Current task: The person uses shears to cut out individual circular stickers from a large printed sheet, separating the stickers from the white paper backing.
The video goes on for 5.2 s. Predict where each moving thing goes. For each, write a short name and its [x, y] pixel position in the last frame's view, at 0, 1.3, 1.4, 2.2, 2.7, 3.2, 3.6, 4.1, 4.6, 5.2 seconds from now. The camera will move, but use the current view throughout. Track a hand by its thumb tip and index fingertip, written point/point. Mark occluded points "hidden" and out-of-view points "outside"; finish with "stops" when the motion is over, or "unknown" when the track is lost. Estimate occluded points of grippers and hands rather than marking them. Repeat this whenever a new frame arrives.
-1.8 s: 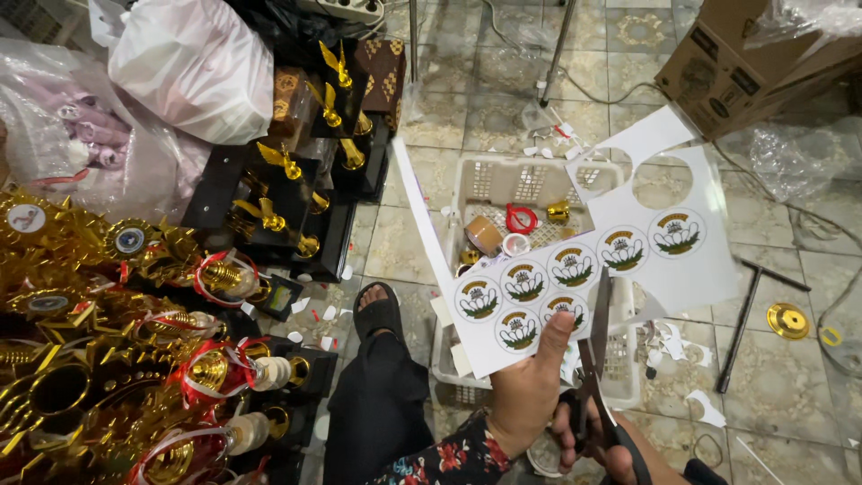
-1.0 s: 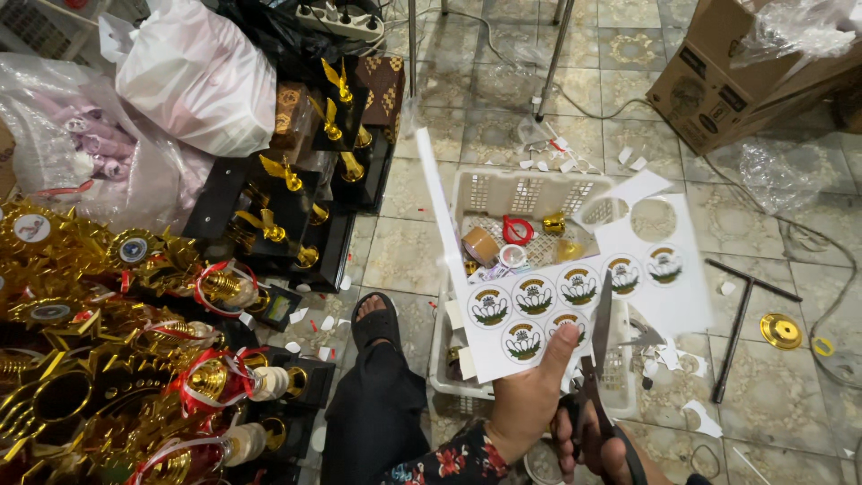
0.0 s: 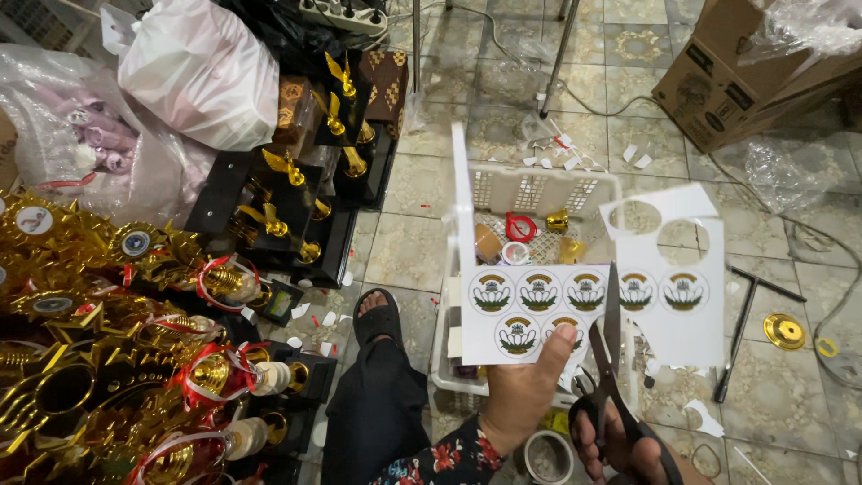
black-handled shears: [607, 377] [607, 386] [609, 388] [626, 402] [613, 393] [619, 399] [607, 389] [607, 389] [611, 393] [609, 397]
white sheet of round stickers: [593, 291] [604, 303] [605, 304] [615, 327] [616, 320] [601, 306] [619, 345] [620, 348] [613, 345] [599, 341]
round logo sticker: [563, 334] [569, 340] [569, 340] [583, 357] [576, 344] [567, 333] [574, 346] [574, 346] [569, 349] [563, 346]
left hand: [570, 329]/[552, 295] [577, 336]/[566, 306] [579, 338]/[571, 310] [589, 355]/[583, 324] [593, 342]/[585, 346] [579, 330]/[545, 356] [592, 346]/[573, 361] [591, 346]/[584, 347] [587, 352]/[569, 362] [577, 351]/[560, 352]
right hand: [650, 447]/[585, 442] [660, 456]/[611, 467] [663, 454]/[609, 464] [685, 466]/outside [649, 456]/[606, 464] [677, 457]/[609, 468] [655, 435]/[588, 452] [656, 439]/[597, 460] [670, 446]/[615, 471] [651, 446]/[610, 468]

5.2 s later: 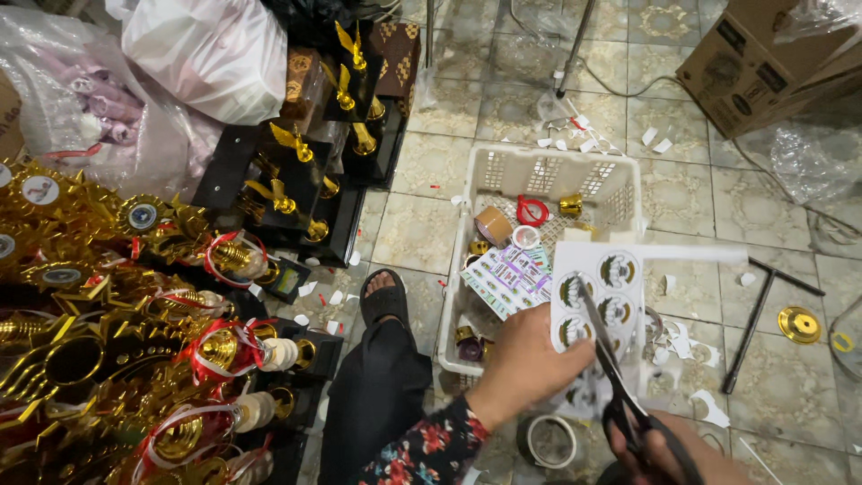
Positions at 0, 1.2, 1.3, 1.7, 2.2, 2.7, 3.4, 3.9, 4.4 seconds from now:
white sheet of round stickers: [613, 330] [637, 325] [637, 325] [631, 331] [630, 338] [630, 352] [622, 352] [524, 276] [523, 277]
left hand: [589, 340]/[572, 340] [603, 336]/[594, 331] [601, 336]/[593, 330] [589, 344]/[588, 338] [598, 316]/[574, 334] [604, 335]/[555, 340] [603, 326]/[563, 337] [599, 326]/[573, 339] [597, 327]/[584, 338]
right hand: [661, 437]/[616, 456] [669, 430]/[611, 454] [671, 430]/[615, 455] [670, 439]/[623, 466] [642, 427]/[600, 440] [667, 429]/[616, 453] [643, 429]/[614, 446] [656, 439]/[609, 448] [652, 439]/[604, 447]

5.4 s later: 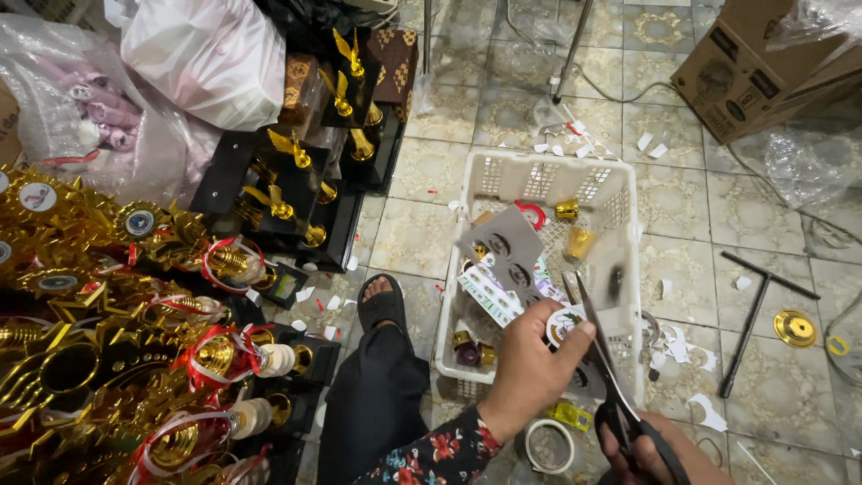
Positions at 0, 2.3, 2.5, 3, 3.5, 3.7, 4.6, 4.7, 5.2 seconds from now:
black-handled shears: [610, 384] [604, 380] [609, 380] [612, 384] [609, 380] [611, 383] [683, 362] [743, 354] [823, 370]
white sheet of round stickers: [520, 275] [537, 266] [568, 264] [539, 272] [569, 256] [545, 262] [551, 299] [594, 304] [725, 287]
left hand: [590, 326]/[567, 307] [585, 320]/[575, 324] [597, 333]/[587, 332] [597, 341]/[597, 337] [595, 331]/[586, 319] [595, 330]/[582, 336] [592, 330]/[594, 328] [562, 303]/[572, 320] [626, 361]/[609, 340]
right hand: [648, 440]/[613, 457] [635, 431]/[596, 435] [637, 426]/[603, 443] [654, 438]/[612, 451] [648, 436]/[612, 450] [654, 440]/[612, 454] [632, 391]/[648, 393] [670, 374]/[689, 377] [730, 361]/[739, 329]

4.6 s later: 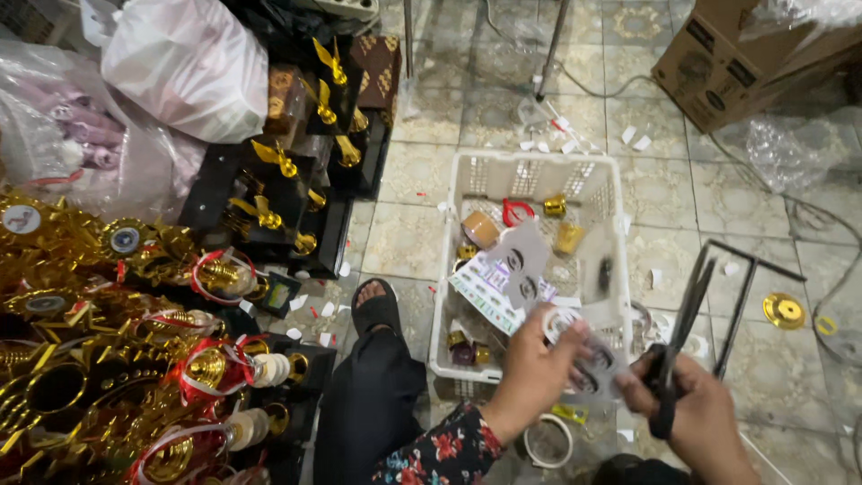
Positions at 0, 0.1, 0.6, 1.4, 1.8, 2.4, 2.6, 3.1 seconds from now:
black-handled shears: [671, 353] [728, 342] [804, 353] [604, 375] [609, 366] [613, 356] [636, 341] [694, 331]
white sheet of round stickers: [539, 296] [582, 300] [707, 276] [601, 217] [581, 232] [588, 226] [622, 216] [697, 196]
left hand: [579, 325]/[581, 323] [547, 300]/[558, 316] [611, 354]/[595, 334] [526, 286]/[528, 285] [538, 291]/[529, 284] [531, 277]/[525, 273] [519, 275]/[535, 276] [522, 302]/[500, 267]
right hand: [622, 384]/[638, 385] [658, 365]/[677, 367] [715, 349]/[723, 317] [647, 443]/[573, 430] [651, 430]/[580, 430] [643, 401]/[592, 421] [665, 392]/[607, 405] [729, 384]/[649, 389]

